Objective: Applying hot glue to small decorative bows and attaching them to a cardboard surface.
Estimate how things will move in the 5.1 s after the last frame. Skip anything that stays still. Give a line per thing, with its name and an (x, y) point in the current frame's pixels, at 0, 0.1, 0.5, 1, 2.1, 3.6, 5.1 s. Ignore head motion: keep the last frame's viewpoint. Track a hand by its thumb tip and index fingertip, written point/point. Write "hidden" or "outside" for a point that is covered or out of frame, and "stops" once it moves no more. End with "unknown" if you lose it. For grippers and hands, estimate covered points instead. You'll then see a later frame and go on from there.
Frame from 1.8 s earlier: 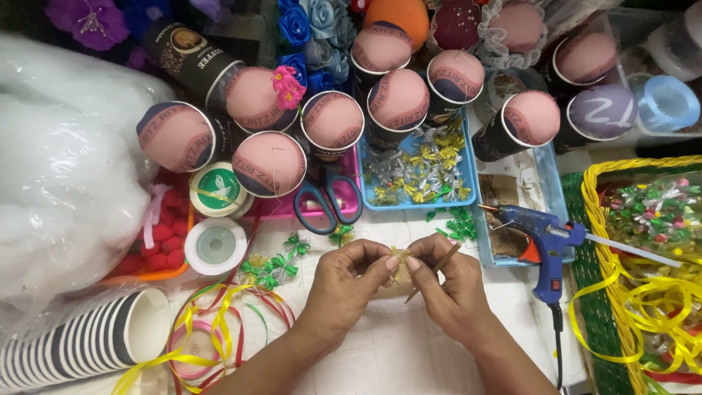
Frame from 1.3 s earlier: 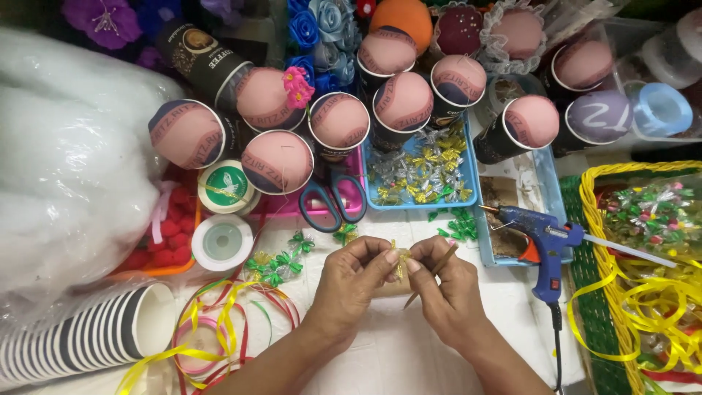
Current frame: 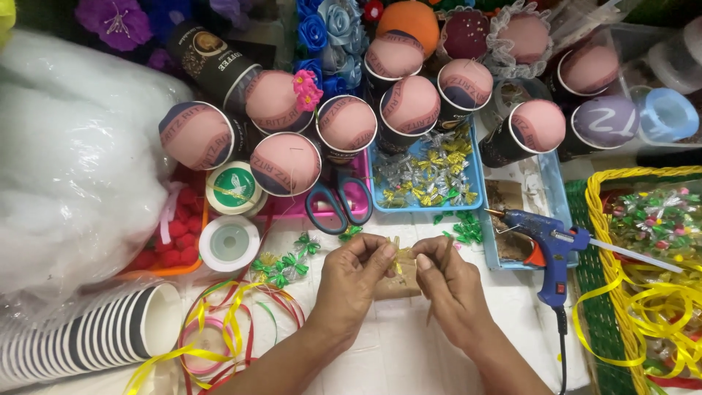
gold ribbon bow: (396, 259) (396, 258) (403, 262) (407, 265) (413, 272) hidden (399, 275)
thin wooden stick: (442, 269) (438, 263) (437, 269) (450, 274) (454, 278) (543, 272) (456, 200)
left hand: (395, 247)/(392, 252) (395, 246)/(393, 251) (399, 253)/(398, 257) (401, 258)/(398, 268) (400, 265)/(405, 267) (416, 219)/(422, 225) (443, 155)/(449, 137)
right hand: (422, 259)/(412, 257) (417, 262)/(405, 262) (413, 267)/(415, 276) (422, 261)/(421, 270) (420, 273)/(420, 280) (550, 247)/(518, 244) (448, 179)/(436, 188)

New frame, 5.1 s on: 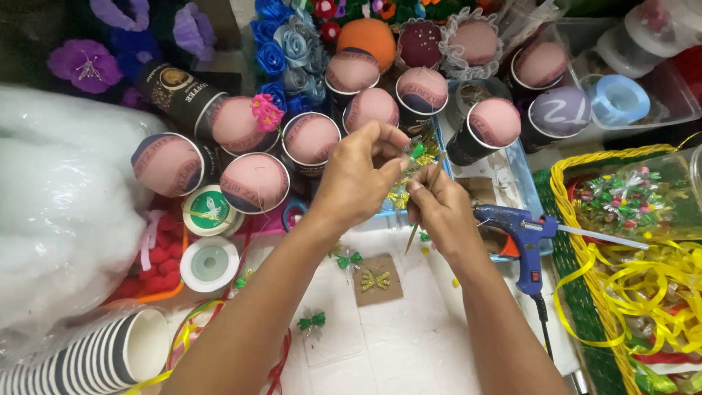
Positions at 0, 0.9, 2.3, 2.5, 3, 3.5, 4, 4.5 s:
thin wooden stick: (424, 203) hidden (402, 254) stops
green ribbon bow: (418, 151) (384, 247) (374, 239) (375, 242) (371, 246) (374, 253) (373, 248) (374, 257)
left hand: (404, 162)/(408, 144) (382, 262)/(385, 248) (372, 248)/(373, 251) (368, 245)/(368, 255) (368, 251)/(356, 267) (365, 270)/(363, 267) (373, 257)/(365, 270) (371, 265)/(362, 278)
right hand: (414, 184)/(405, 193) (397, 248)/(391, 247) (385, 255)/(387, 266) (386, 254)/(394, 266) (386, 258)/(389, 267) (391, 258)/(392, 263) (396, 261)/(393, 268) (392, 257)/(395, 264)

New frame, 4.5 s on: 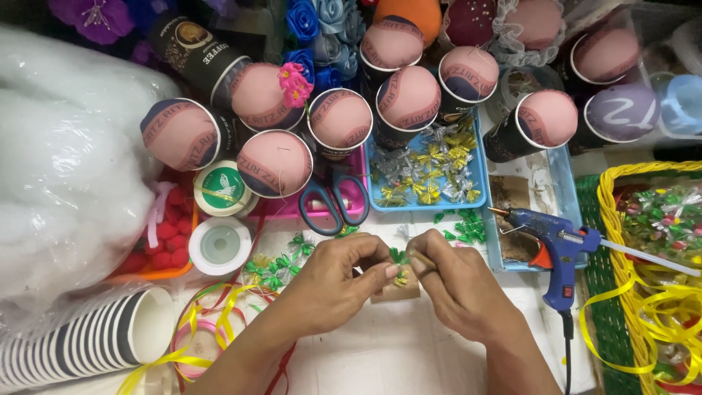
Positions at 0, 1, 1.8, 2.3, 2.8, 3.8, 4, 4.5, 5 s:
green ribbon bow: (398, 258) (464, 225) (415, 261) (414, 253) (408, 253) (409, 242) (410, 235) (410, 243) (411, 251)
left hand: (395, 267)/(384, 281) (352, 351)/(339, 344) (411, 249)/(410, 254) (405, 251)/(410, 255) (399, 250)/(405, 251) (401, 240)/(407, 243) (412, 246)/(408, 241) (405, 248)/(398, 256) (401, 256)/(403, 254)
right hand: (418, 260)/(419, 267) (476, 233)/(484, 246) (425, 260)/(430, 271) (423, 255)/(427, 268) (426, 255)/(418, 249) (418, 250)/(423, 259) (420, 248)/(422, 255) (427, 250)/(432, 265) (425, 251)/(428, 263)

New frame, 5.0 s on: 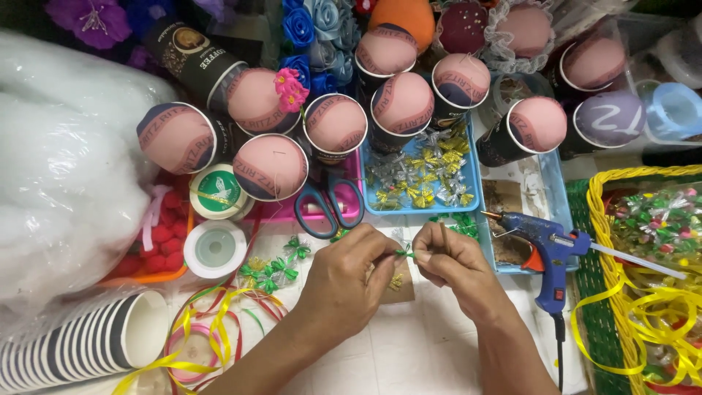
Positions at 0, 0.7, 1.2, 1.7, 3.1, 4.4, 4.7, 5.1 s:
thin wooden stick: hidden hidden hidden hidden (466, 292) (456, 305) stops
green ribbon bow: (405, 252) (409, 253) (403, 244) (407, 249) (393, 320) stops
blue hot glue gun: (548, 240) (548, 240) (548, 240) (548, 240) (548, 240) (559, 280) (496, 295) (479, 294)
green and silver bow: (362, 258) (362, 258) (362, 258) (362, 258) (362, 258) (362, 258) (365, 252) (377, 253)
left hand: (394, 257)/(397, 255) (389, 248)/(383, 257) (392, 254)/(392, 263) (394, 250)/(396, 256) (389, 306)/(379, 319) (370, 288)/(367, 274) (366, 273)/(364, 263) (382, 276)/(384, 268)
right hand: (419, 253)/(422, 264) (420, 246)/(420, 260) (413, 253)/(412, 264) (407, 261)/(421, 269) (460, 306)/(458, 288) (541, 308)/(543, 293) (496, 320)/(493, 296) (480, 316)/(475, 297)

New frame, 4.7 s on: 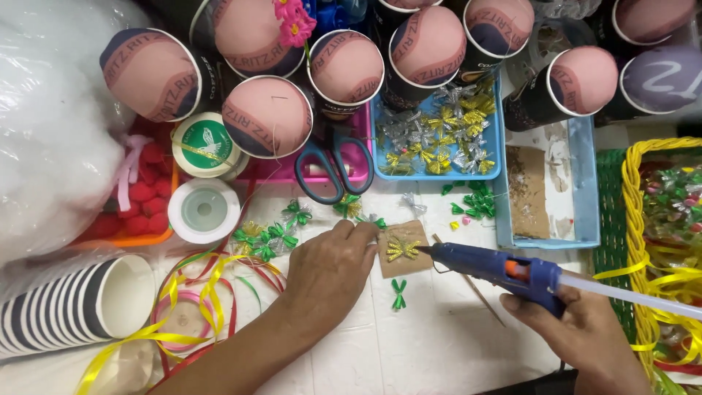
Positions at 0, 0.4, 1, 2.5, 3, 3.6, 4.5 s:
blue hot glue gun: (510, 272) (494, 271) (488, 265) (485, 265) (486, 266) (489, 267) (493, 268)
green and silver bow: (375, 223) (393, 226) (354, 207) hidden (333, 254) (334, 245) (370, 278)
left hand: (372, 245)/(371, 234) (392, 249)/(395, 240) (361, 222)/(353, 222) (325, 247)/(347, 244) (319, 265)/(341, 232) (324, 249)/(339, 214) (360, 287)/(362, 267)
right hand: (508, 298)/(506, 273) (494, 294)/(489, 274) (494, 291)/(488, 275) (489, 291)/(486, 276) (490, 290)/(487, 277) (490, 293)/(489, 282) (496, 294)/(492, 272)

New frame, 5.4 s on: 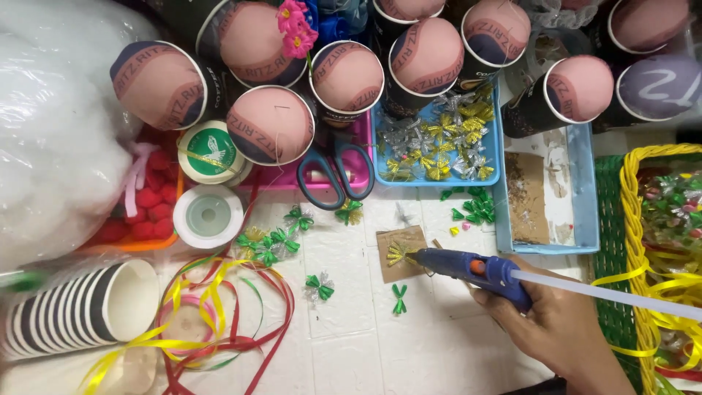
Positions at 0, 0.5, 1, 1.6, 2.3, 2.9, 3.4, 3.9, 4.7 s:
green and silver bow: (22, 282) (164, 260) (304, 238) hidden hidden hidden hidden hidden hidden
left hand: (48, 323)/(47, 291) outside (279, 253)/(280, 249) (352, 259)/(349, 244) (359, 263)/(370, 261) (381, 255)/(383, 256) (393, 263)/(388, 248) stops
right hand: (483, 296)/(485, 282) (482, 297)/(486, 287) (480, 294)/(476, 279) (479, 298)/(479, 283) (479, 307)/(475, 288) (480, 305)/(483, 299) (479, 300)/(490, 304) (480, 297)/(481, 278) (474, 299)/(489, 303)

